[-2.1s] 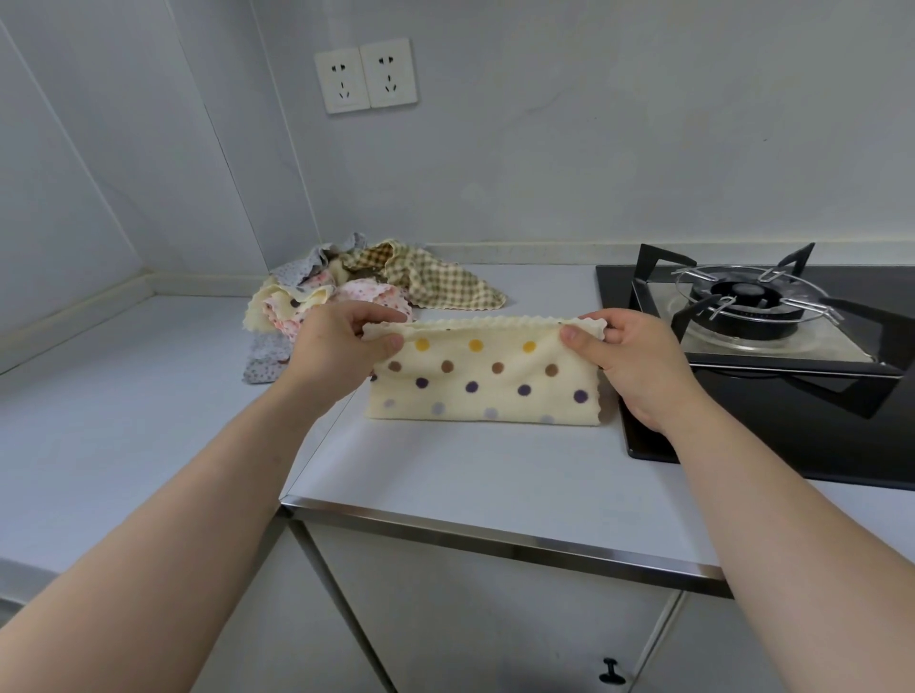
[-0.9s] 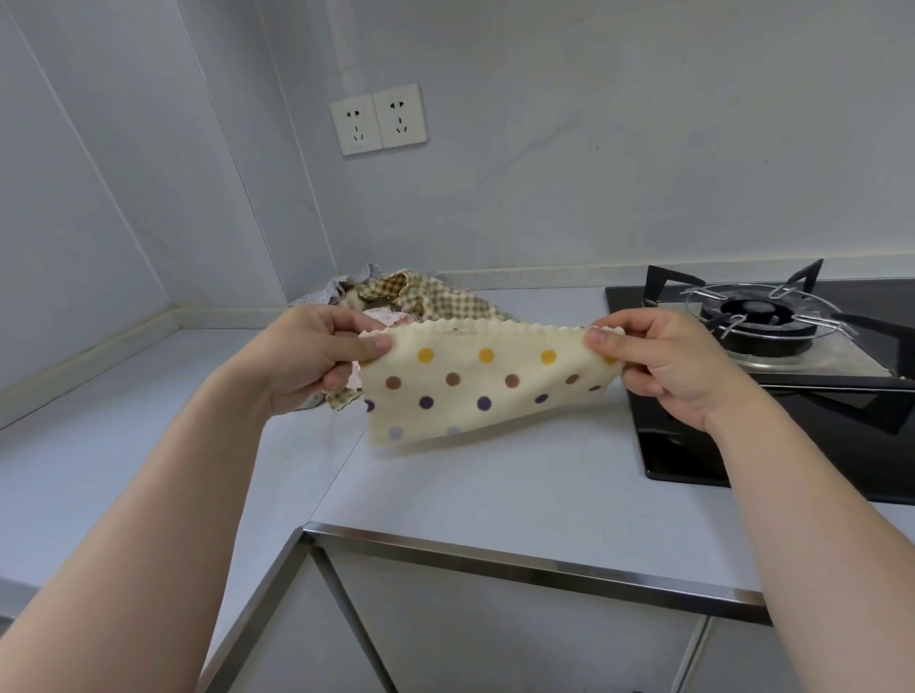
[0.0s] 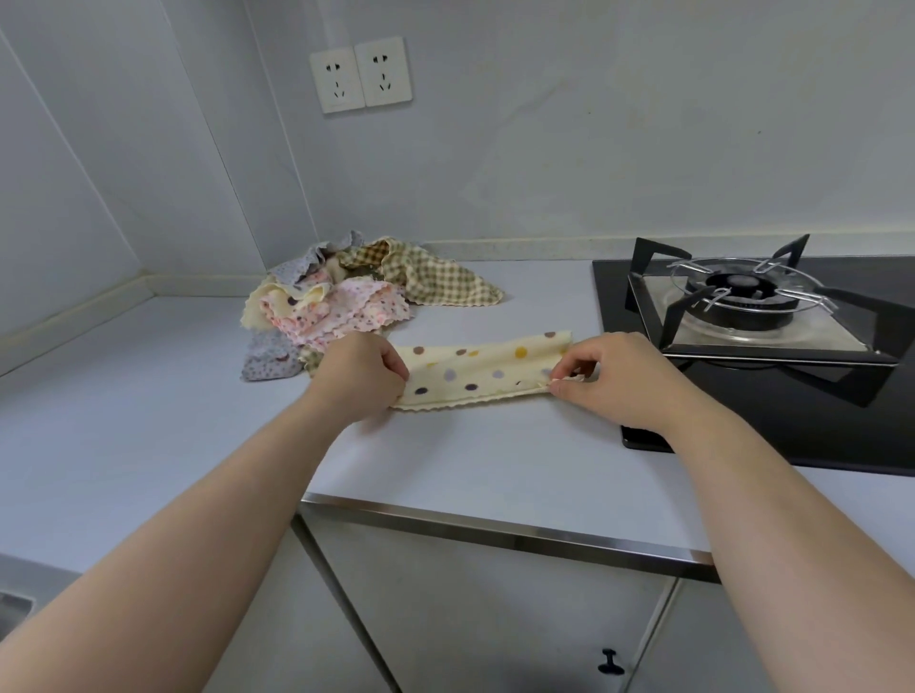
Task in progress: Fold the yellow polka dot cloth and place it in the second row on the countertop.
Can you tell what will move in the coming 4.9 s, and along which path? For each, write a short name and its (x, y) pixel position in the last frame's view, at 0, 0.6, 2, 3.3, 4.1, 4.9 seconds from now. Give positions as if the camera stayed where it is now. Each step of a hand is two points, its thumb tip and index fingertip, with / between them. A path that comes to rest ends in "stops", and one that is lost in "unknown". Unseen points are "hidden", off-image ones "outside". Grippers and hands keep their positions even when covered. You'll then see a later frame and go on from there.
yellow polka dot cloth: (478, 373) (481, 380) (488, 379) (440, 383) (469, 384) (463, 388)
left hand: (385, 379)/(404, 382) (466, 386)/(465, 356) (475, 380)/(460, 354) (414, 361)/(413, 350) (425, 374)/(392, 348) (368, 359)/(375, 357)
right hand: (552, 385)/(554, 384) (554, 403)/(555, 404) (563, 409)/(564, 416) (456, 364)/(457, 370) (512, 354)/(551, 333) (557, 349)/(561, 339)

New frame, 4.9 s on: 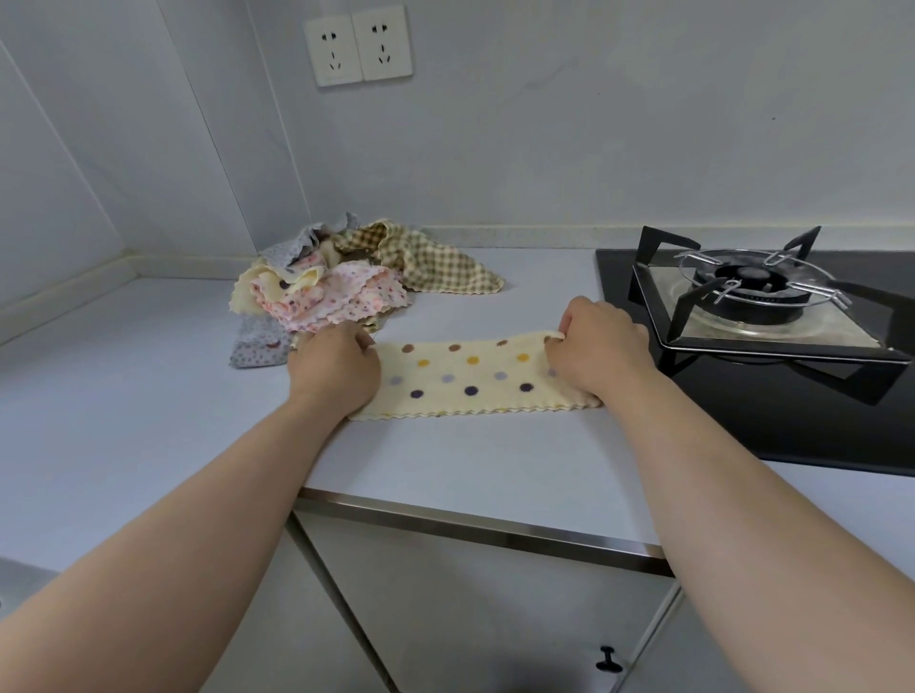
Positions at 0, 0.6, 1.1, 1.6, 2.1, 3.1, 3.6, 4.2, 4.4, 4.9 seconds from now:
yellow polka dot cloth: (463, 379) (463, 366) (472, 328) (471, 308) (469, 387) (459, 376) (455, 357) (472, 404) (464, 404) (463, 403)
left hand: (364, 347)/(371, 345) (354, 325)/(361, 321) (336, 279)/(352, 258) (322, 256)/(339, 247) (366, 342)/(365, 336) (379, 315)/(388, 305) (433, 277)/(454, 267) (416, 348)/(422, 341) (413, 332)/(399, 303) (442, 364)/(419, 334)
right hand: (562, 340)/(565, 330) (552, 314)/(556, 307) (563, 273)/(570, 242) (585, 244)/(579, 240) (550, 319)/(554, 304) (558, 340)/(551, 357) (458, 305)/(484, 326) (481, 342)/(503, 360) (499, 341)/(496, 317) (481, 381)/(499, 345)

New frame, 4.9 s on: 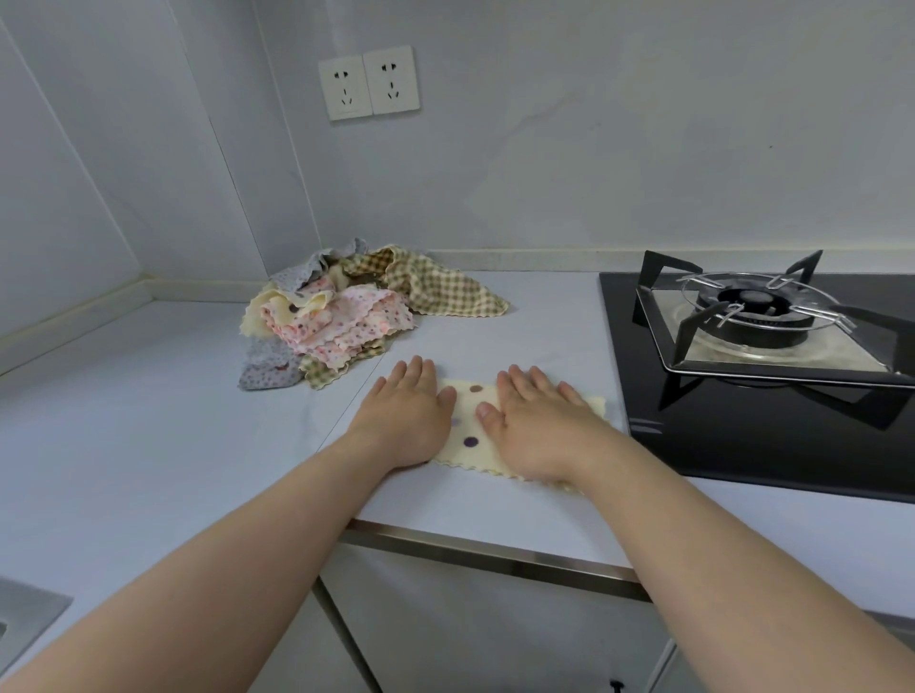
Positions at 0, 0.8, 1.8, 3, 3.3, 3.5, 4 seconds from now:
yellow polka dot cloth: (467, 426) (480, 427) (464, 390) (449, 379) (468, 387) (469, 383) (465, 377)
left hand: (447, 387)/(425, 357) (393, 360)/(391, 352) (447, 318)/(466, 319) (455, 303)/(450, 298) (450, 315)/(453, 312) (445, 311)/(456, 301) (440, 303)/(444, 296)
right hand: (486, 404)/(503, 368) (537, 399)/(536, 386) (496, 395)/(499, 392) (482, 373)/(500, 376) (513, 328)/(509, 360) (526, 308)/(515, 351) (508, 317)/(516, 355)

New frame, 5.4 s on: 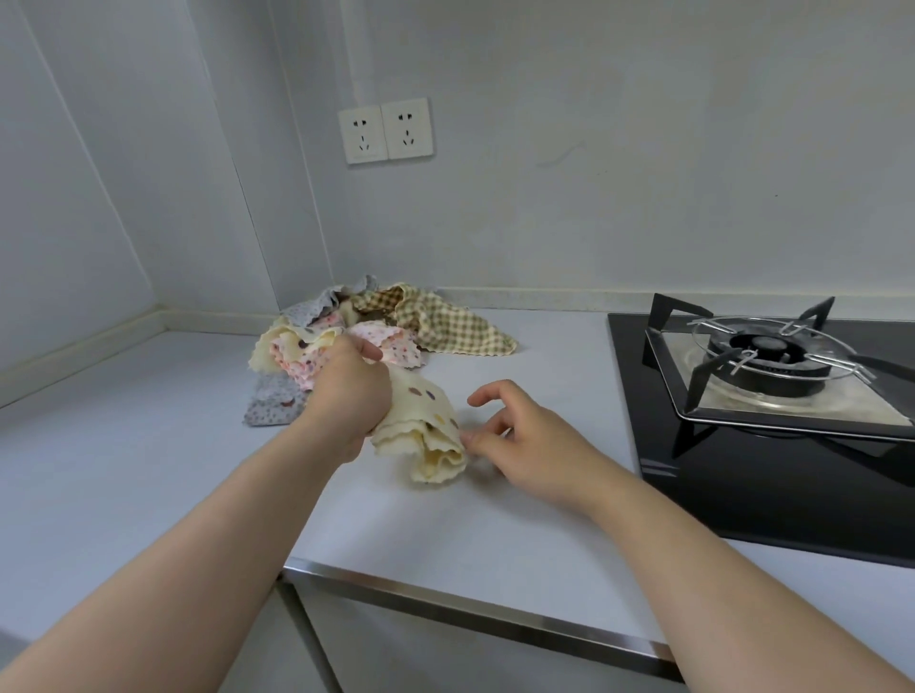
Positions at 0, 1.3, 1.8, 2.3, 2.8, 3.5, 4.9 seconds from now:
yellow polka dot cloth: (419, 420) (440, 395) (466, 422) (425, 428) (433, 453) stops
left hand: (371, 365)/(378, 352) (368, 349)/(374, 337) (444, 333)/(468, 346) (408, 351)/(437, 368) (445, 399)/(449, 404) (444, 396)/(442, 405) (447, 398)/(461, 404)
right hand: (459, 430)/(467, 406) (495, 426)/(485, 384) (496, 352)/(486, 361) (443, 432)/(457, 430) (472, 409)/(459, 422) (478, 412)/(469, 425) (468, 397)/(469, 436)

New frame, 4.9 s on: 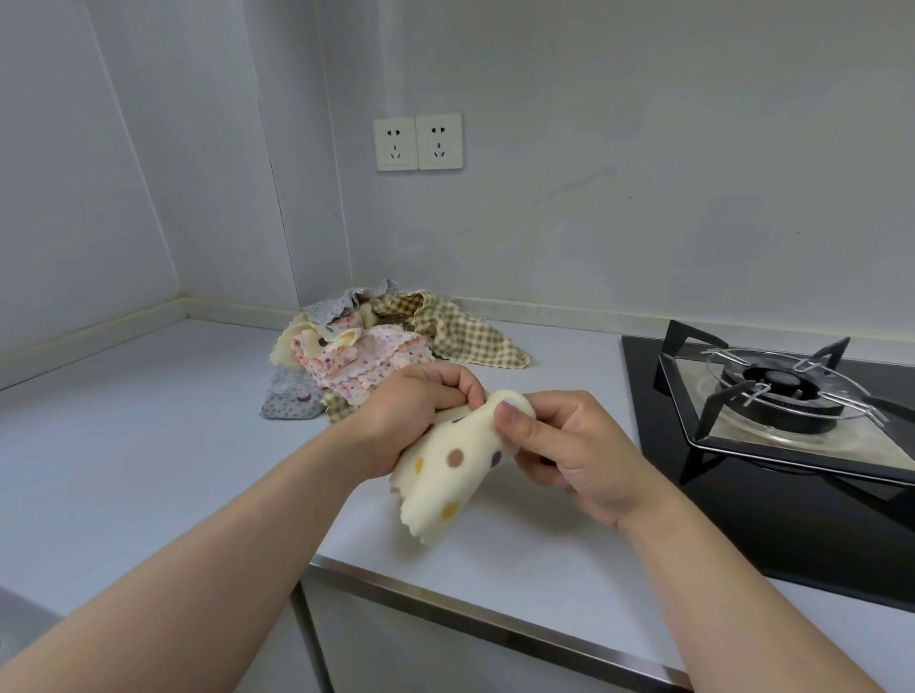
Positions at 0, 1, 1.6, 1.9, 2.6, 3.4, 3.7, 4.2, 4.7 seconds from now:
yellow polka dot cloth: (453, 463) (479, 437) (552, 429) (715, 514) outside hidden hidden hidden outside
left hand: (465, 407)/(479, 413) (462, 401)/(487, 401) (519, 350)/(537, 321) (675, 405)/(665, 462) outside unknown
right hand: (490, 407)/(488, 446) (537, 377)/(544, 375) (619, 349)/(558, 400) (863, 402)/(788, 480) outside unknown

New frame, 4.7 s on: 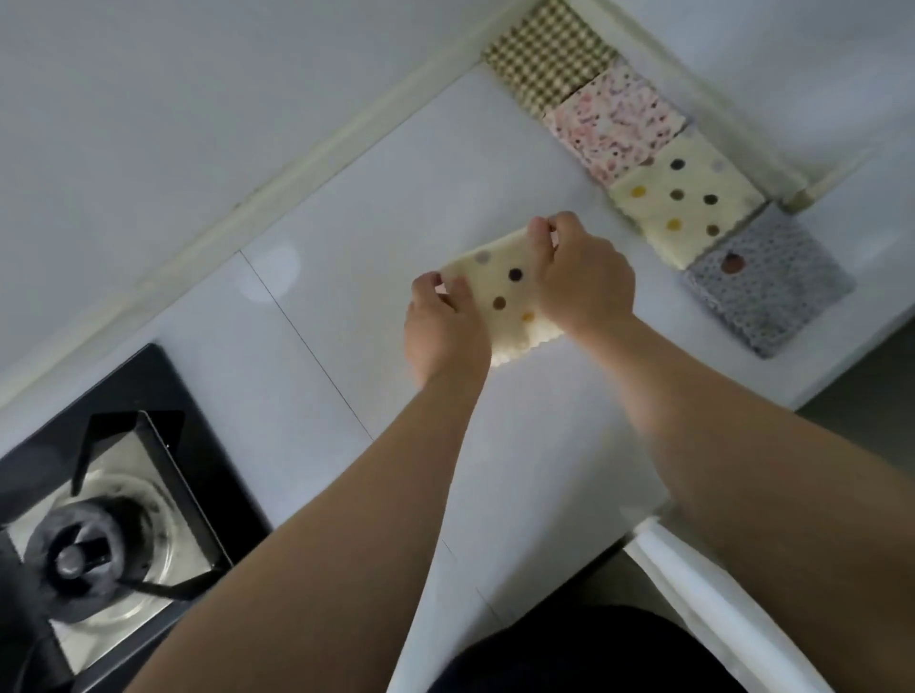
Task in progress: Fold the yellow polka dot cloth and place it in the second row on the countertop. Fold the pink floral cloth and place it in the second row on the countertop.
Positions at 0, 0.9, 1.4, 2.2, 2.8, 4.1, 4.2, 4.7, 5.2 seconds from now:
yellow polka dot cloth: (505, 296) (475, 143) (468, 111) hidden hidden hidden hidden hidden hidden
left hand: (451, 278)/(443, 281) (458, 167)/(458, 129) (457, 138)/(452, 100) (261, 484)/(276, 474) outside outside outside outside outside
right hand: (543, 219)/(550, 232) (506, 135)/(494, 122) (503, 111)/(491, 96) (308, 409)/(310, 416) outside outside outside outside outside

